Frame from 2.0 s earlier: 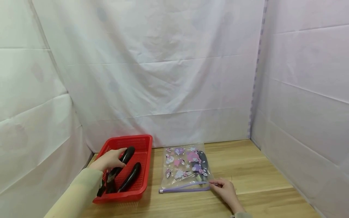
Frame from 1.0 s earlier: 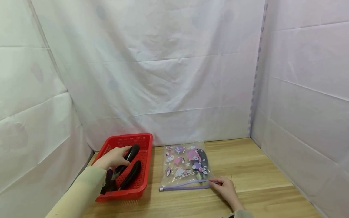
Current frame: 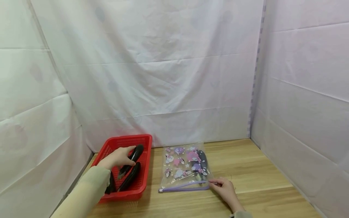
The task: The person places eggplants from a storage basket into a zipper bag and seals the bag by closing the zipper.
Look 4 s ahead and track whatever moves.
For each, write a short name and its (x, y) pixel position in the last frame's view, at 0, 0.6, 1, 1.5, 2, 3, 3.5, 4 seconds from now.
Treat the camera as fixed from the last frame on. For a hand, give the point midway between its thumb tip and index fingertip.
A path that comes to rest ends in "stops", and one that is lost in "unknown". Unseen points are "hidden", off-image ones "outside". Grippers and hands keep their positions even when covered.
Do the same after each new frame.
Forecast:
dark purple eggplant: (131, 160) (134, 159) (137, 159) (139, 159) (141, 160) (149, 161) (152, 163) (156, 164)
left hand: (135, 157) (138, 157) (140, 156) (142, 156) (144, 157) (152, 159) (156, 161) (161, 161)

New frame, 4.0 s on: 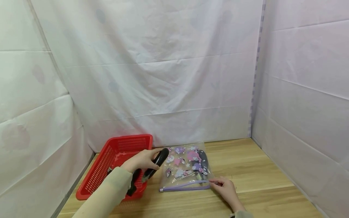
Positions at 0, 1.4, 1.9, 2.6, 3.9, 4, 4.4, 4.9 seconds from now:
dark purple eggplant: (156, 163) (168, 175) (172, 182) (179, 191) (184, 197) (184, 197) (184, 195) (185, 191)
left hand: (161, 161) (173, 173) (177, 180) (184, 189) (189, 198) (189, 197) (189, 195) (190, 190)

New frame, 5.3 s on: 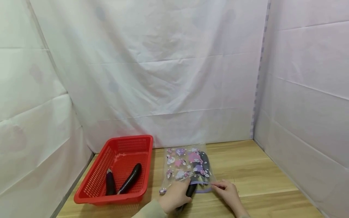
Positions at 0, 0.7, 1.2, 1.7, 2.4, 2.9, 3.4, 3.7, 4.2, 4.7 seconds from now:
dark purple eggplant: (189, 193) (189, 190) (189, 186) (189, 182) (190, 179) (190, 177) (190, 172) (189, 169) stops
left hand: (191, 194) (187, 214) (187, 215) (194, 206) (196, 203) (197, 198) (197, 192) (197, 188) (197, 188) (198, 195)

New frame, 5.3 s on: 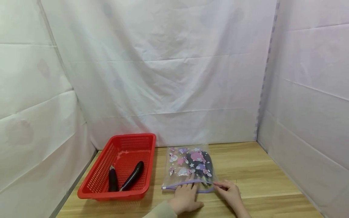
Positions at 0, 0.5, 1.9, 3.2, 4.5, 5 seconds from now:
left hand: (202, 195) (204, 195) (165, 183) (137, 164) (136, 169) (135, 178)

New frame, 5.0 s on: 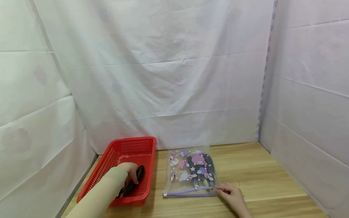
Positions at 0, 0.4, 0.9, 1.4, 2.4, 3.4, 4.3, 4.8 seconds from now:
curved dark purple eggplant: (135, 181) (135, 180) (136, 175) (136, 174) (135, 173) (134, 167) stops
left hand: (135, 183) (136, 182) (139, 176) (139, 174) (139, 173) (138, 166) (135, 164) (136, 164)

